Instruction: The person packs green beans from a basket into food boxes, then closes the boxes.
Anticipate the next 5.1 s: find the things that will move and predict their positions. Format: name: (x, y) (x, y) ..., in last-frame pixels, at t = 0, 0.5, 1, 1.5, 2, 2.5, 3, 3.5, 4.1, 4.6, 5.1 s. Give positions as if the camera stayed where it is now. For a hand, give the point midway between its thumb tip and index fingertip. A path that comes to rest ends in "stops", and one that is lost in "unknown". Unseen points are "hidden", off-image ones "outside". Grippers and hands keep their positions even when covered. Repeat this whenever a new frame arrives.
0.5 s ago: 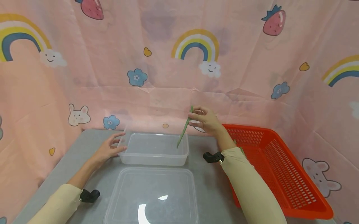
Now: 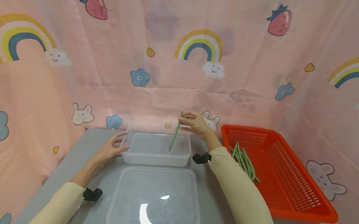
green bean: (177, 131) (166, 136) (159, 150) stops
right hand: (185, 119) (174, 126) (172, 124) (172, 127) (183, 122) (209, 120) (232, 120) (246, 130) (250, 145) (248, 150) (247, 151)

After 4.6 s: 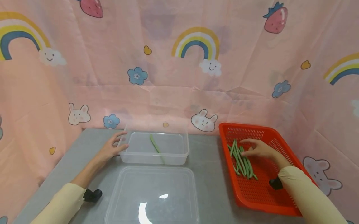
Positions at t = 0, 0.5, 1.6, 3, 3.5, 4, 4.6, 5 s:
green bean: (248, 160) (248, 160) (248, 160) (250, 149) (247, 142) (234, 133) (221, 132) (215, 128)
right hand: (245, 148) (245, 149) (246, 147) (253, 132) (251, 125) (238, 117) (228, 117) (219, 114)

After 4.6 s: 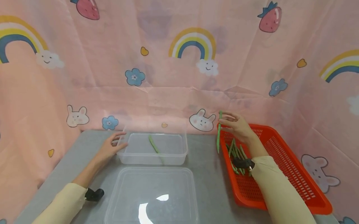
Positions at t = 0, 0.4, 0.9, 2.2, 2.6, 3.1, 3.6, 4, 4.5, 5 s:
green bean: (219, 132) (212, 128) (196, 127) (166, 134) (161, 140) (161, 148) stops
right hand: (225, 117) (216, 113) (200, 113) (171, 120) (171, 122) (191, 114) (225, 111) (241, 120) (248, 139) (247, 146)

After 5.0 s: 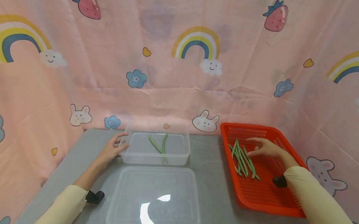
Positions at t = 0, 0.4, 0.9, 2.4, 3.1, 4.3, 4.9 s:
green bean: (250, 162) (250, 162) (250, 162) (253, 166) (254, 165) (253, 145) (236, 132)
right hand: (251, 147) (250, 150) (250, 150) (251, 152) (252, 149) (258, 126) (240, 113)

